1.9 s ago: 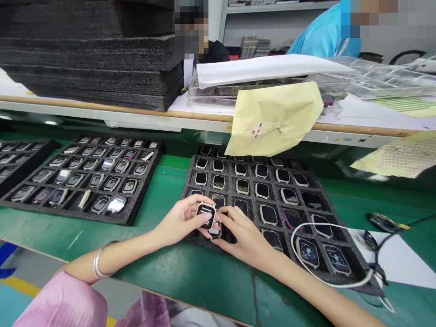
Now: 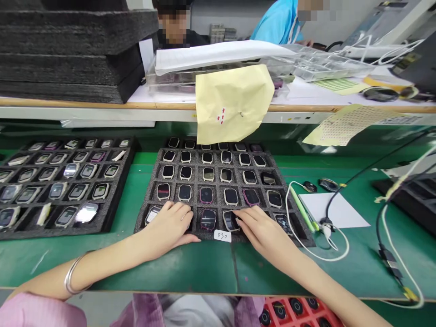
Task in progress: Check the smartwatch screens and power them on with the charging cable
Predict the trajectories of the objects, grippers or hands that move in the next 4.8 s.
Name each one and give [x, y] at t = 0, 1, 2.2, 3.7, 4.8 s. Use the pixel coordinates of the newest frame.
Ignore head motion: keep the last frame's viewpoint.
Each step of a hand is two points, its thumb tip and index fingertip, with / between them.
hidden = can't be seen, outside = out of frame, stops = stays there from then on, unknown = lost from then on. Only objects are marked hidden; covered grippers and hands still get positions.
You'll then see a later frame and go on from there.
purple smartwatch: [208, 220] [217, 222] [196, 195] [193, 192] [197, 195]
silver smartwatch: [231, 221] [242, 184] [230, 188] [228, 190] [227, 197]
left hand: [198, 237]/[191, 219] [216, 224]/[216, 215] [208, 202]/[210, 180] [204, 199]/[208, 176] [204, 203]/[212, 185]
right hand: [241, 220]/[230, 215] [241, 178]/[231, 171] [237, 188]/[227, 173] [233, 191]/[223, 173] [231, 199]/[220, 180]

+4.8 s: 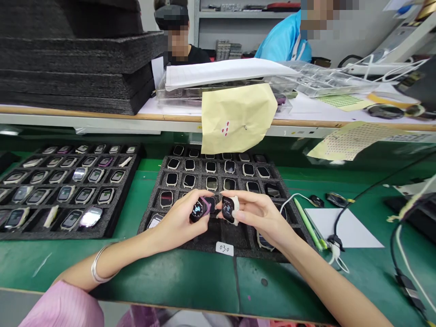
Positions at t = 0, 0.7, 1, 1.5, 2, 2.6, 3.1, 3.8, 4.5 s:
silver smartwatch: [230, 210] [230, 210] [229, 205] [230, 205] [225, 203] [223, 217] stops
left hand: [206, 214]/[215, 196] [205, 214]/[213, 194] [211, 205]/[210, 195] [200, 201]/[208, 193] [206, 211]/[205, 192] [206, 218]/[210, 200] [205, 221]/[210, 206] [204, 223]/[209, 206] [206, 220]/[210, 198]
right hand: [233, 212]/[223, 192] [233, 211]/[223, 193] [233, 200]/[220, 186] [233, 201]/[223, 185] [232, 203]/[223, 180] [226, 220]/[217, 202] [232, 220]/[220, 203] [231, 219]/[219, 202] [230, 218]/[218, 199]

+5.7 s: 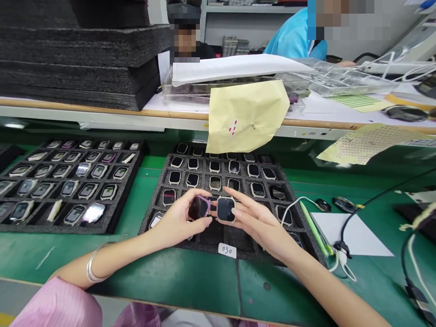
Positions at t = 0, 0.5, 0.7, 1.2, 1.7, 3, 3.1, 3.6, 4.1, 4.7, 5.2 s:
purple smartwatch: [199, 208] [199, 215] [200, 216] [200, 217] [199, 216] [202, 206] [202, 205] [198, 207] [199, 213] stops
silver smartwatch: [226, 209] [226, 220] [226, 222] [227, 221] [228, 221] [229, 208] [229, 207] [225, 210] [226, 220] stops
left hand: [211, 219]/[211, 197] [207, 225]/[214, 205] [207, 223]/[215, 205] [207, 227]/[216, 210] [207, 226]/[215, 210] [204, 206]/[210, 193] [203, 209]/[210, 192] [210, 218]/[209, 198] [208, 221]/[212, 204] [207, 224]/[214, 209] [205, 223]/[212, 209]
right hand: [234, 209]/[224, 188] [230, 224]/[220, 204] [230, 227]/[220, 206] [231, 226]/[220, 205] [231, 226]/[221, 206] [233, 204]/[223, 188] [233, 204]/[224, 188] [233, 207]/[224, 185] [230, 229]/[222, 206] [230, 226]/[222, 205] [230, 225]/[221, 205]

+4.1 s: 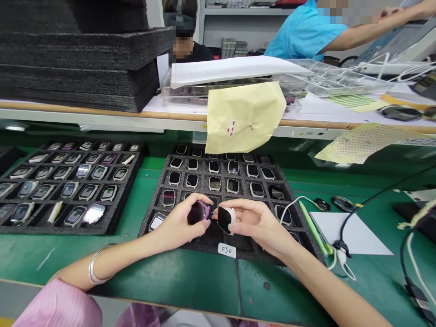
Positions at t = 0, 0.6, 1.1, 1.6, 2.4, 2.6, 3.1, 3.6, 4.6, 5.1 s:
purple smartwatch: [198, 213] [198, 214] [198, 214] [199, 215] [197, 213] [197, 208] [202, 206] [203, 208] [208, 211] [213, 225]
silver smartwatch: [225, 220] [226, 219] [226, 219] [226, 220] [225, 221] [223, 212] [228, 208] [229, 211] [234, 208] [242, 216]
left hand: [208, 221]/[212, 204] [206, 223]/[213, 208] [204, 223]/[211, 208] [203, 224]/[211, 210] [203, 220]/[212, 205] [205, 214]/[209, 199] [204, 209]/[210, 194] [208, 213]/[214, 196] [215, 215]/[218, 200] [216, 238]/[222, 215]
right hand: [229, 228]/[221, 205] [229, 225]/[221, 204] [229, 224]/[220, 205] [229, 227]/[219, 206] [229, 225]/[219, 207] [228, 208]/[218, 197] [232, 203]/[222, 189] [230, 207]/[223, 192] [242, 207]/[231, 188] [249, 217]/[238, 200]

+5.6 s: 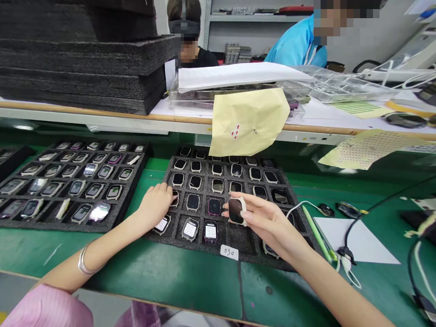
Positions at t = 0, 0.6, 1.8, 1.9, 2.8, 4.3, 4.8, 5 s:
silver smartwatch: [236, 211] [228, 207] [224, 212] [222, 215] [225, 211] [228, 206] [231, 209] [229, 210]
silver smartwatch: [173, 198] [179, 188] [192, 205] [192, 205] [191, 202] [194, 199] stops
left hand: [178, 196]/[174, 199] [189, 183]/[192, 184] [202, 211]/[208, 194] [202, 210]/[207, 192] [201, 208]/[205, 191] [197, 198]/[203, 188] [201, 203]/[206, 191] [200, 206]/[205, 191]
right hand: [242, 209]/[230, 192] [233, 202]/[222, 187] [225, 213]/[217, 196] [224, 215]/[216, 197] [227, 211]/[219, 195] [231, 201]/[222, 186] [231, 202]/[223, 188] [227, 212]/[221, 189]

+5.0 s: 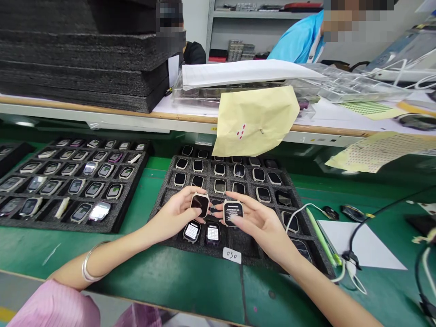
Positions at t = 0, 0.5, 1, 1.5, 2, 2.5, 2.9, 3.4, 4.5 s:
silver smartwatch: [233, 213] [243, 243] stops
silver smartwatch: [200, 205] [204, 209] [206, 221] [219, 213] [215, 207] [212, 209] [207, 208] [205, 207] [205, 205]
silver smartwatch: hidden hidden [286, 259] [255, 203] [244, 203] [244, 210] stops
left hand: [204, 209]/[208, 193] [212, 217]/[212, 197] [224, 230]/[215, 208] [234, 221]/[233, 201] [225, 213]/[229, 191] [222, 217]/[227, 196] [216, 214]/[223, 197] [215, 213]/[221, 197] [216, 210]/[221, 192]
right hand: [232, 216]/[226, 192] [250, 259]/[240, 232] [269, 259]/[275, 253] [257, 194]/[243, 184] [251, 201]/[237, 177] [253, 211]/[236, 188] stops

